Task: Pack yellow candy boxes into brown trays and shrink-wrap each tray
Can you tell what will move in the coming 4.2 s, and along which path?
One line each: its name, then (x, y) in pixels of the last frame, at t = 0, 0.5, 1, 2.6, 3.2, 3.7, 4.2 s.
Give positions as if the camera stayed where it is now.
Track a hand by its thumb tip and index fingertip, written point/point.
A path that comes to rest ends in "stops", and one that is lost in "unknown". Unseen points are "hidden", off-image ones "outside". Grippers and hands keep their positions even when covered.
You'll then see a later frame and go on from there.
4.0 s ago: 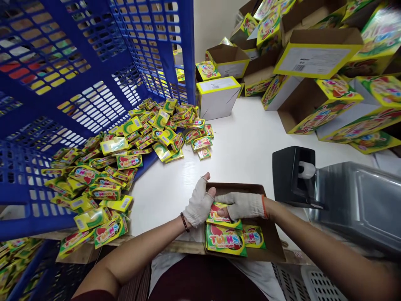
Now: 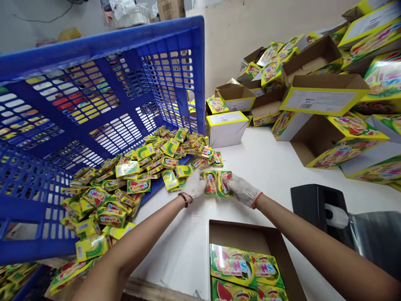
stack of yellow candy boxes: (217, 183) (235, 196) (229, 185) hidden (218, 198) (224, 185) (227, 204)
left hand: (205, 178)/(203, 177) (200, 165)/(199, 162) (211, 180)/(212, 177) (214, 176)/(217, 175) (203, 185)/(202, 184) (199, 174)/(204, 163) (209, 205)/(208, 194)
right hand: (219, 179)/(217, 181) (228, 195)/(229, 188) (224, 180)/(227, 175) unknown

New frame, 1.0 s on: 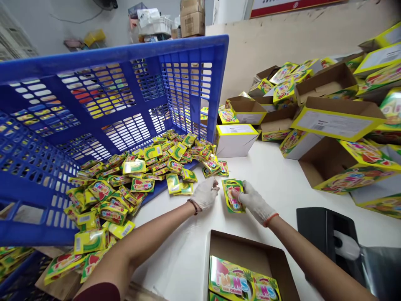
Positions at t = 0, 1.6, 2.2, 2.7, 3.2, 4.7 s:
stack of yellow candy boxes: (233, 196) hidden (221, 208) (229, 195) (231, 215) (229, 202)
left hand: (215, 188)/(216, 185) (219, 185)/(222, 184) (207, 192)/(206, 192) (204, 181)/(209, 170) (210, 214)/(210, 202) unknown

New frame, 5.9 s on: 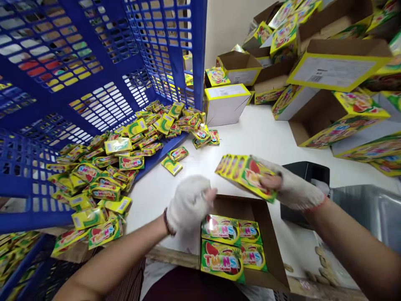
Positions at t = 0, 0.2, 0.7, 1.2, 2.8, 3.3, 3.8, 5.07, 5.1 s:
stack of yellow candy boxes: (249, 176) (238, 212) (228, 210) (223, 205) (214, 198) stops
yellow candy box: (179, 154) (179, 154) (179, 154) (179, 154) (180, 153) (198, 157) (256, 209) (232, 222) (232, 223)
left hand: (218, 186)/(213, 196) (231, 248)/(234, 226) (231, 253)/(226, 240) (230, 253)/(225, 239) (182, 162)/(177, 154) (200, 163)/(196, 161) (250, 192)/(252, 208) (223, 218)/(226, 197) (223, 219)/(226, 197)
right hand: (248, 179)/(231, 163) (250, 219)/(225, 196) (226, 213)/(217, 200) (223, 206)/(217, 202) (228, 199)/(222, 199) (268, 205)/(259, 197) (287, 212)/(272, 198) (230, 206)/(230, 207) (231, 206)/(230, 207)

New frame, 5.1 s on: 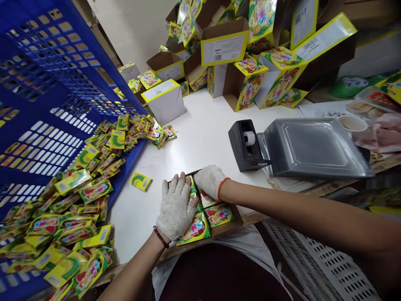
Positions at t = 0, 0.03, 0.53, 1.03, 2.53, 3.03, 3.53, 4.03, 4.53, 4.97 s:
yellow candy box: (141, 181) (141, 181) (141, 181) (141, 181) (226, 209) (219, 218) stops
yellow candy box: hidden hidden hidden hidden (86, 273) (141, 215) (152, 207) (212, 192) (212, 196) (205, 205)
yellow candy box: hidden hidden hidden hidden hidden hidden hidden hidden (129, 207) (179, 185)
left hand: (193, 197)/(190, 178) (194, 197)/(190, 178) (196, 197)/(191, 179) (198, 198)/(192, 179) (69, 267)/(41, 257) (145, 225)/(133, 212) (150, 224)/(134, 205) (117, 218)/(107, 207) (131, 221)/(123, 212) (164, 201)/(187, 190)
right hand: (198, 184)/(199, 185) (199, 183)/(200, 184) (205, 182)/(202, 180) (204, 186)/(201, 183) (235, 195)/(230, 194) (222, 215)/(220, 211) (199, 197)/(197, 196) (221, 184)/(216, 184) (212, 190)/(210, 190) (182, 195)/(177, 183)

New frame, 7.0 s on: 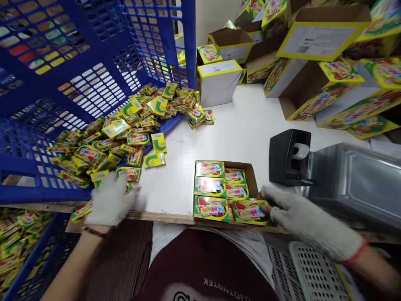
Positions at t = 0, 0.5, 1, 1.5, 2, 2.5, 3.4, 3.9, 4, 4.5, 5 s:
yellow candy box: (250, 211) (238, 208) (239, 209) (240, 210) (240, 210) (240, 210) (240, 210) (240, 210) (240, 210) hidden hidden
yellow candy box: (81, 212) (97, 201) (192, 198) (239, 189) stops
yellow candy box: (120, 194) (120, 194) (120, 194) (126, 193) (174, 187) (246, 170) (235, 171) stops
yellow candy box: (128, 174) (128, 174) (128, 174) (128, 174) (128, 174) (128, 174) (153, 175) (196, 169) (199, 169) (227, 172) (252, 205)
yellow candy box: (155, 160) (155, 160) (155, 160) (155, 160) (155, 160) (155, 160) (155, 160) (155, 160) (155, 160) (155, 160) (169, 157)
left hand: (136, 185)/(127, 180) (106, 207)/(102, 204) (187, 209)/(188, 197) (120, 199)/(118, 194) (170, 195)/(165, 181) (172, 177)/(170, 164) (153, 181)/(151, 171) (200, 185)/(192, 162) (204, 186)/(196, 162) (236, 190)/(220, 152) (169, 166)/(167, 159)
right hand: (266, 203)/(264, 206) (242, 209)/(232, 208) (225, 196)/(216, 179) (250, 186)/(246, 183) (242, 184)/(236, 179) (258, 168)/(259, 161) (252, 181)/(246, 170) (239, 183)/(234, 177) (239, 180)/(234, 176) (238, 193)/(236, 161) (261, 191)/(262, 195)

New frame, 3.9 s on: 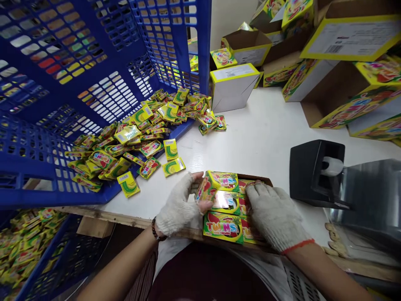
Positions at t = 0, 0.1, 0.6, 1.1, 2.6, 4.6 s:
yellow candy box: (207, 188) (211, 189) (247, 199) (270, 232) (259, 238) (259, 238)
yellow candy box: (174, 167) (174, 167) (174, 167) (177, 166) hidden (253, 207)
yellow candy box: (170, 150) (170, 150) (170, 150) (170, 150) (170, 150) (182, 148)
left hand: (210, 202)/(202, 175) (214, 204)/(206, 175) (253, 214)/(234, 168) (177, 174)/(175, 167) (181, 175)/(179, 167) (189, 153)/(180, 139)
right hand: (254, 199)/(248, 191) (254, 196)/(248, 190) (257, 221)/(253, 178) (282, 214)/(282, 219) unknown

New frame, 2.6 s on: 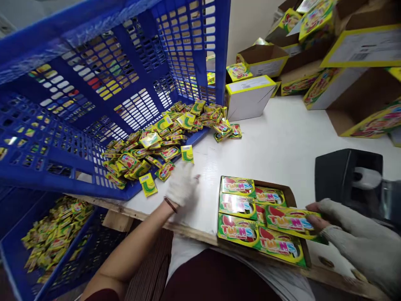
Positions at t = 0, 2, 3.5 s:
yellow candy box: (187, 154) (199, 154) (267, 193)
yellow candy box: (165, 171) (165, 171) (297, 243)
left hand: (197, 177)/(195, 170) (204, 158)/(196, 145) (196, 174)/(193, 163)

